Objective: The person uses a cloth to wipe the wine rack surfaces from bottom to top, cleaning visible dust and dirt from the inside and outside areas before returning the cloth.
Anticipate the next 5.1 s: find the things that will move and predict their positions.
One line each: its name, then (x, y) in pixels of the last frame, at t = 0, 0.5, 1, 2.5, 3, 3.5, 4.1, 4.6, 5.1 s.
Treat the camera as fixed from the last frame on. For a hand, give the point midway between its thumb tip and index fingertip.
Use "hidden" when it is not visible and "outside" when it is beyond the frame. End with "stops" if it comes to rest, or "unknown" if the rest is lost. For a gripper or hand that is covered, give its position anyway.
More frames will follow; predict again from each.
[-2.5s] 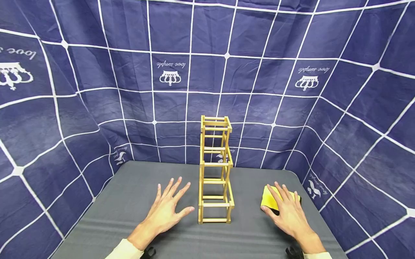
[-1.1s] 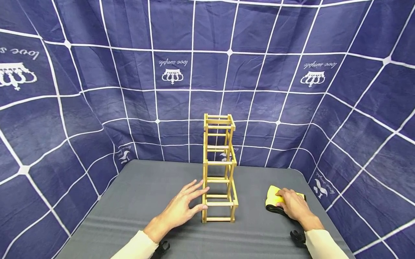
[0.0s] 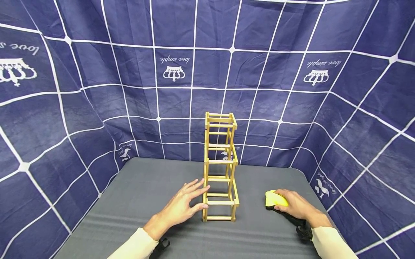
yellow and black cloth: (279, 201) (266, 206) (251, 222) (253, 220) (226, 223) (230, 216) (226, 222) (231, 215) (267, 207)
left hand: (206, 200) (207, 201) (214, 201) stops
right hand: (273, 205) (262, 210) (244, 229) (246, 223) (221, 229) (226, 219) (221, 226) (227, 217) (263, 209)

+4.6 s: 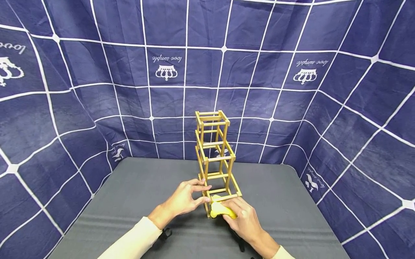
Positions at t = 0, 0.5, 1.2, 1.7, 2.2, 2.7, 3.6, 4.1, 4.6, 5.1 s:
yellow and black cloth: (224, 212) (259, 202) (241, 213) (240, 217) (245, 215) (253, 192) (234, 191) (234, 192) (225, 188) (212, 189)
left hand: (209, 196) (209, 197) (209, 197) (209, 198) (210, 198) (209, 195) (207, 197) (202, 183) (204, 164) (203, 163)
right hand: (220, 213) (255, 204) (234, 207) (233, 214) (239, 209) (249, 191) (226, 202) (229, 202) (218, 187) (201, 194)

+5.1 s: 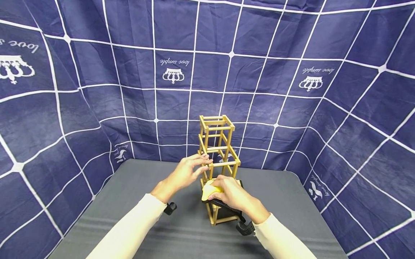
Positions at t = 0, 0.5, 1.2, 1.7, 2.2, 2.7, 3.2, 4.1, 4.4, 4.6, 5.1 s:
yellow and black cloth: (217, 193) (214, 191) (243, 177) (245, 195) (230, 182) (222, 186) (222, 183) (219, 186) (219, 188) (222, 188) (254, 172)
right hand: (206, 198) (205, 195) (233, 180) (236, 198) (224, 184) (213, 184) (215, 180) (211, 178) (210, 181) (215, 178) (251, 163)

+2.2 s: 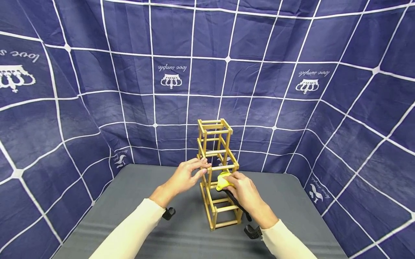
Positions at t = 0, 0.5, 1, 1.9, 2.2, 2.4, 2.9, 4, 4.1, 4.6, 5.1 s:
yellow and black cloth: (228, 185) (221, 189) (221, 186) (218, 189) (217, 191) (221, 191) (252, 174) (239, 183) (242, 181) (229, 165) (224, 162)
right hand: (223, 187) (212, 187) (213, 184) (209, 182) (209, 185) (214, 181) (249, 166) (233, 175) (238, 174) (227, 168) (214, 171)

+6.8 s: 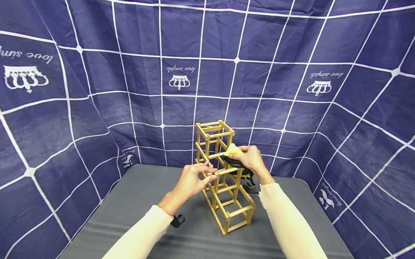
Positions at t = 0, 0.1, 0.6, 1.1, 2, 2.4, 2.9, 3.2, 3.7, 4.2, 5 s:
yellow and black cloth: (236, 157) (236, 158) (240, 162) (237, 157) (211, 162) (215, 169) (210, 164) (214, 161) (229, 155) (244, 138) (233, 152)
left hand: (215, 175) (214, 175) (215, 175) (208, 158) (205, 141) (204, 141) (204, 141) (205, 142) (208, 168) (229, 216) (226, 222)
right hand: (231, 153) (231, 153) (235, 158) (232, 151) (202, 161) (207, 172) (203, 162) (206, 158) (222, 145) (241, 129) (228, 150)

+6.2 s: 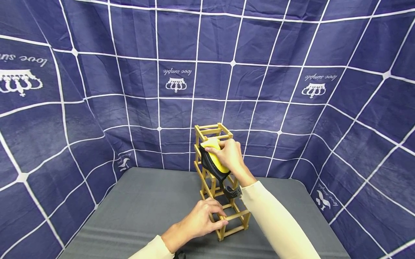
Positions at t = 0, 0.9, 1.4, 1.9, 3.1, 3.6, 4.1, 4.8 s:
yellow and black cloth: (213, 158) (206, 160) (208, 159) (226, 150) (221, 137) (228, 138) (245, 147) (260, 169)
left hand: (225, 224) (226, 223) (225, 224) (225, 224) (224, 226) (222, 225) (224, 225) (210, 220)
right hand: (207, 151) (203, 158) (203, 150) (225, 140) (214, 139) (227, 135) (249, 139) (264, 161)

